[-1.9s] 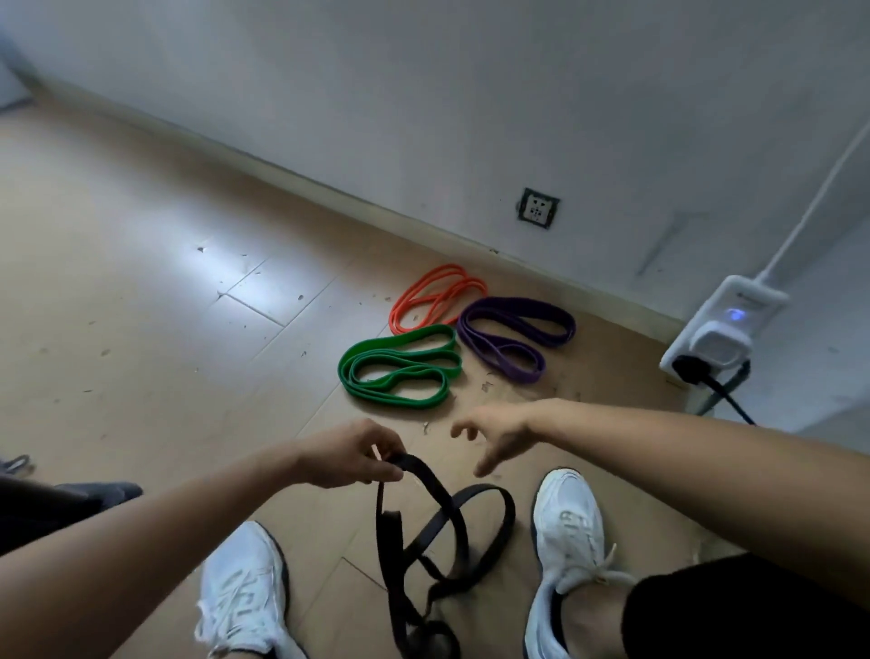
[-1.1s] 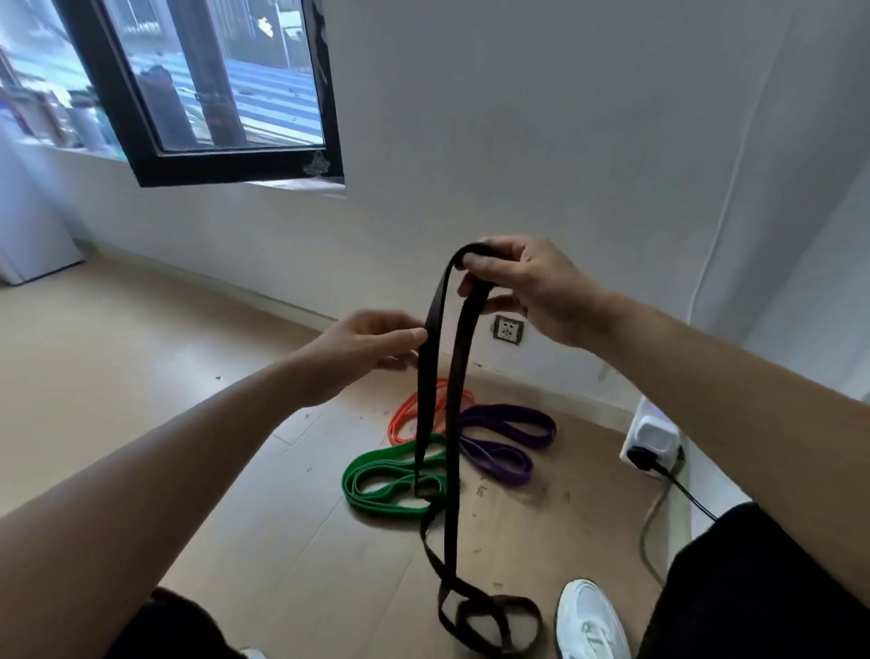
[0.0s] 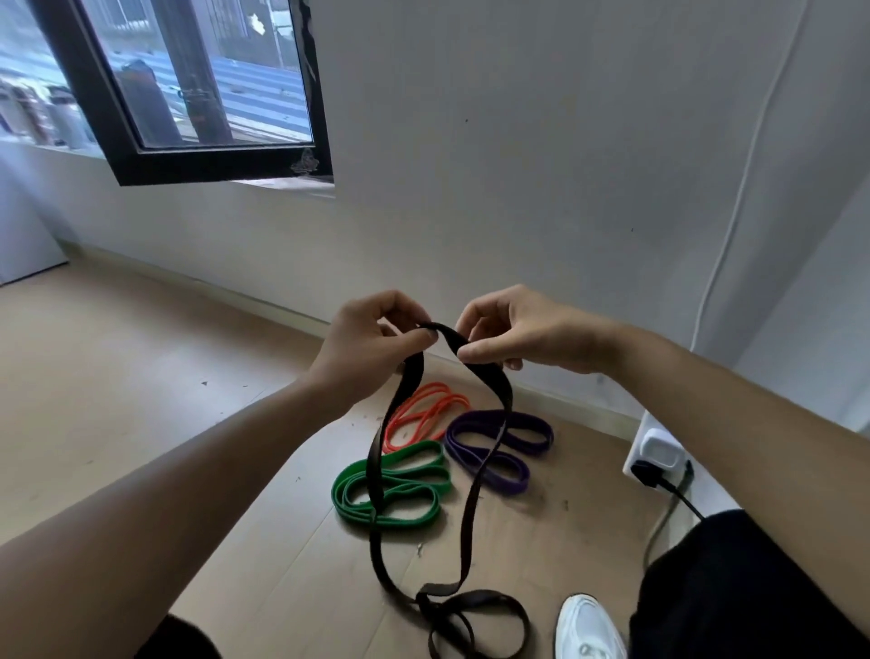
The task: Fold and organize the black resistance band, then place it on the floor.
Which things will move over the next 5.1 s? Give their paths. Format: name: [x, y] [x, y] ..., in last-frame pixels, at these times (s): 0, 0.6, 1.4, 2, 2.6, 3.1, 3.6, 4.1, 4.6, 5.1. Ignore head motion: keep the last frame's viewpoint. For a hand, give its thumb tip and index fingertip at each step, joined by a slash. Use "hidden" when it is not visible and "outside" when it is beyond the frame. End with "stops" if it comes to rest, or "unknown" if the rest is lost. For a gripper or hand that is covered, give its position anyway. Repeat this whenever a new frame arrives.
black resistance band: [470, 500] [421, 472] [393, 427] [349, 413] [369, 433] [391, 412] [348, 407] [372, 425] [359, 413] [444, 387]
left hand: [433, 334]/[428, 325] [440, 326]/[453, 320] [441, 372]/[437, 359] [374, 336]/[369, 322] [400, 345]/[408, 334] [412, 388]/[420, 383] [366, 329]/[380, 328] [398, 330]/[407, 321] [401, 346]/[403, 342] [417, 343]/[418, 358]
right hand: [461, 356]/[460, 350] [452, 302]/[441, 295] [543, 255]/[533, 246] [505, 361]/[496, 355] [404, 361]/[397, 359] [443, 296]/[434, 301] [485, 343]/[479, 343] [419, 373]/[416, 367] [416, 332]/[410, 336] [497, 217]/[489, 232]

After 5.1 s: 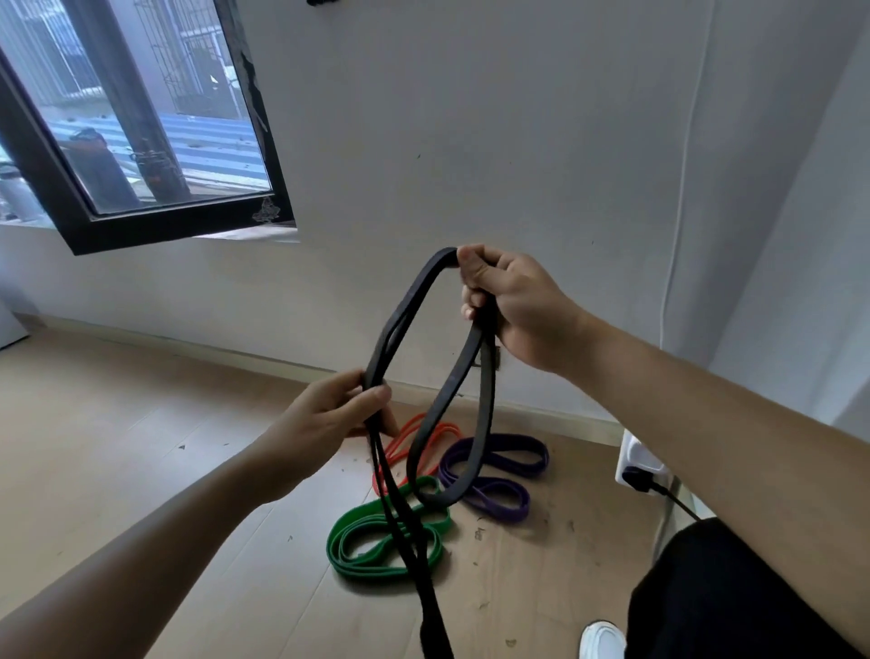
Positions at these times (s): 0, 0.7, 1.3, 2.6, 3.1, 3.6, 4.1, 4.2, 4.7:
black resistance band: [424, 432] [417, 351] [375, 463] [420, 488] [371, 372] [394, 330] [381, 361] [380, 358] [415, 326]
left hand: [390, 390]/[394, 403] [359, 343]/[376, 333] [382, 379]/[391, 381] [373, 369]/[386, 368] [373, 401]/[377, 398] [361, 389]/[373, 380] [314, 357]/[329, 359] [319, 357]/[335, 356] [344, 454]/[346, 454]
right hand: [457, 252]/[450, 268] [427, 428]/[428, 430] [388, 330]/[384, 341] [386, 393]/[391, 395] [393, 324]/[401, 335] [433, 318]/[440, 326] [444, 389]/[437, 377] [430, 392]/[429, 384] [461, 264]/[463, 277]

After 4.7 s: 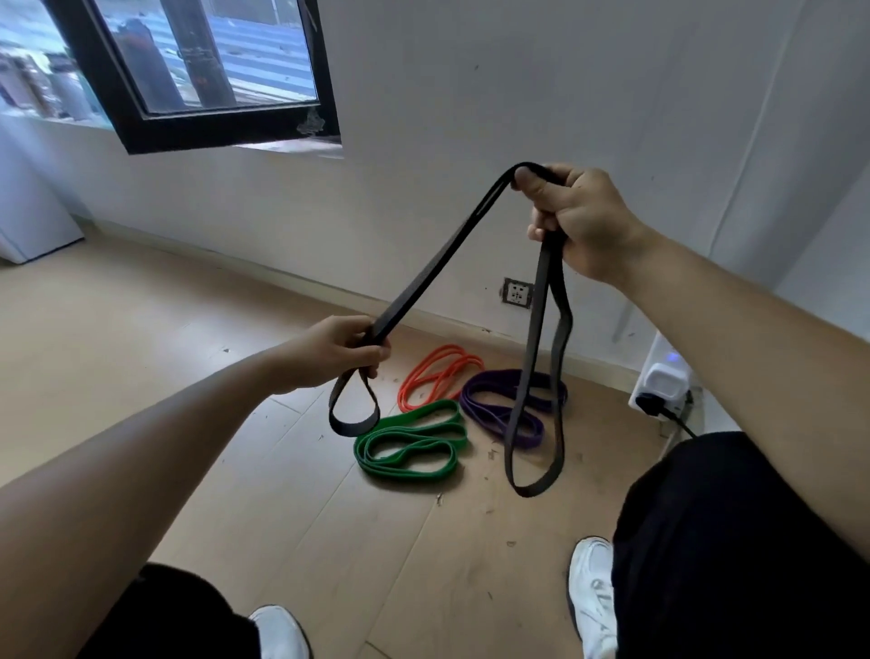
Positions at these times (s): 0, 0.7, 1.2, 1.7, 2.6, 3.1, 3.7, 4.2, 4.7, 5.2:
black resistance band: [462, 238] [484, 249] [460, 319] [424, 363] [505, 325] [501, 323] [474, 292] [423, 289] [412, 288] [419, 317]
left hand: [383, 355]/[384, 355] [361, 398]/[352, 405] [377, 444]/[381, 408] [461, 336]/[452, 296] [518, 286]/[508, 263] [540, 346]/[522, 306] [468, 345]/[468, 337] [429, 308]/[426, 301] [433, 308]/[434, 293] [423, 341]/[420, 331]
right hand: [516, 175]/[517, 189] [548, 184]/[547, 193] [498, 259]/[482, 236] [442, 275]/[429, 259] [495, 184]/[489, 163] [535, 155]/[536, 148] [598, 170]/[595, 159] [568, 338]/[550, 327] [443, 333]/[424, 289] [446, 325]/[442, 316]

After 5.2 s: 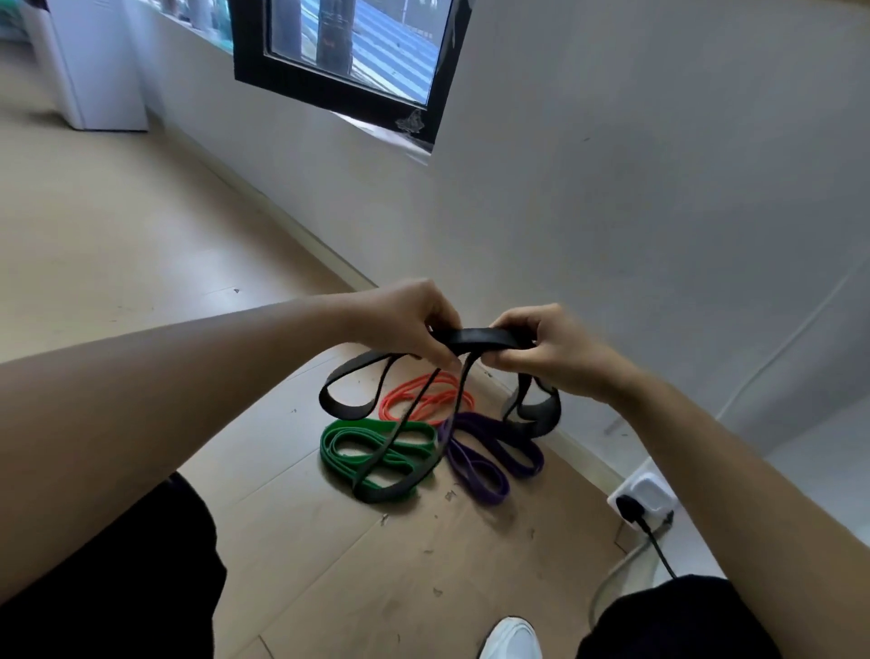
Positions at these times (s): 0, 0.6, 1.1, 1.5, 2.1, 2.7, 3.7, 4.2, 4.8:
black resistance band: [465, 342] [490, 363] [501, 308] [511, 322] [524, 313] [504, 353] [464, 491] [464, 509] [465, 494]
left hand: [461, 367]/[459, 356] [475, 384]/[477, 369] [494, 359]/[491, 345] [489, 343]/[489, 347] [487, 350]/[523, 340] [461, 332]/[458, 347] [451, 495]/[444, 489] [434, 529]/[430, 507] [439, 509]/[440, 496]
right hand: [487, 360]/[486, 351] [507, 376]/[504, 366] [545, 307]/[536, 305] [584, 304]/[570, 298] [607, 287]/[596, 301] [553, 402]/[543, 396] [475, 522]/[478, 526] [474, 541]/[496, 537] [469, 535]/[483, 529]

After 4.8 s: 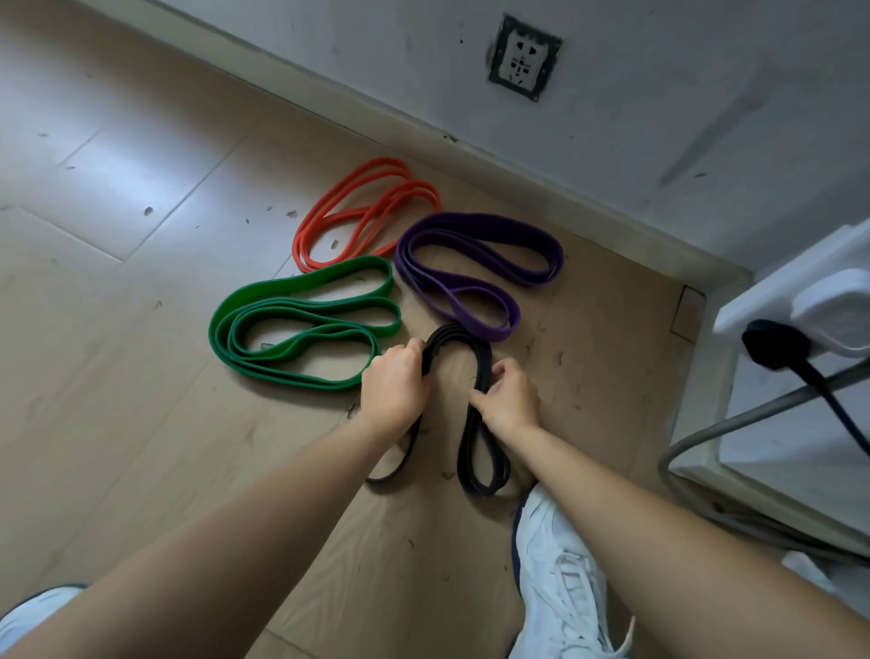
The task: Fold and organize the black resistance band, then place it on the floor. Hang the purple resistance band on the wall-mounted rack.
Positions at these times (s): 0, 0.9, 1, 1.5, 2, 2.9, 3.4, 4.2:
black resistance band: [455, 336] [445, 365] stops
purple resistance band: [476, 268] [476, 268] [476, 268] [476, 268] [476, 268] [451, 277] [483, 239] hidden
left hand: [421, 374]/[419, 353] [317, 374]/[325, 363] [285, 362]/[299, 353] unknown
right hand: [472, 390]/[490, 376] [517, 378]/[521, 373] [528, 349]/[533, 345] unknown

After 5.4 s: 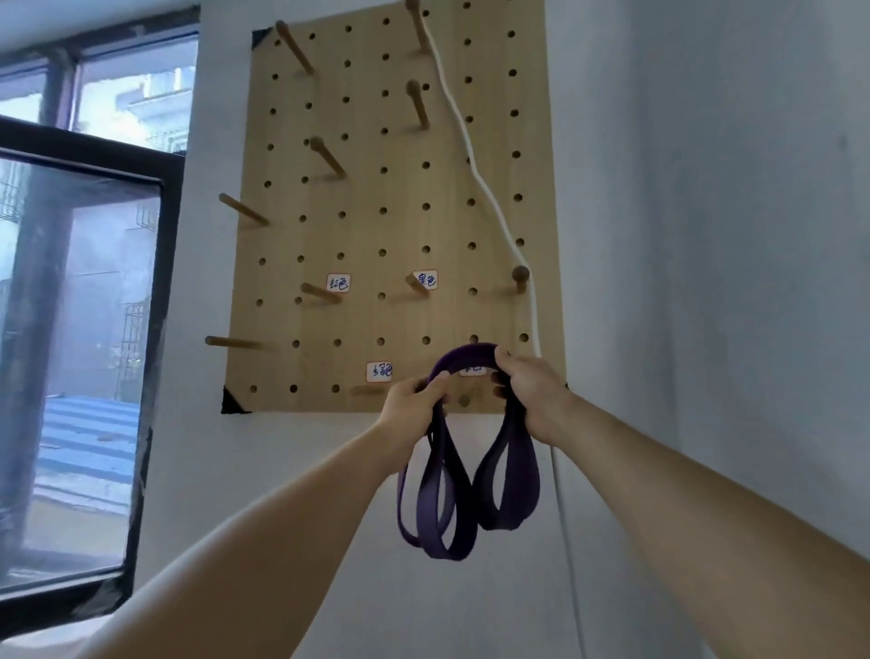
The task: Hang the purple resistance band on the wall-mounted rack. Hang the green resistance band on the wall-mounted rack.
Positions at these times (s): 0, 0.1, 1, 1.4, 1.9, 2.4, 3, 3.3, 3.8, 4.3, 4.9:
green resistance band: outside outside outside outside outside outside outside outside outside outside [359, 526]
left hand: [444, 370]/[451, 386] [450, 373]/[454, 387] [414, 490]/[421, 494] outside outside outside outside outside outside outside [334, 492]/[333, 484]
right hand: [494, 347]/[481, 365] [499, 351]/[482, 368] [469, 458]/[474, 427] outside outside outside outside outside outside outside [369, 420]/[367, 416]

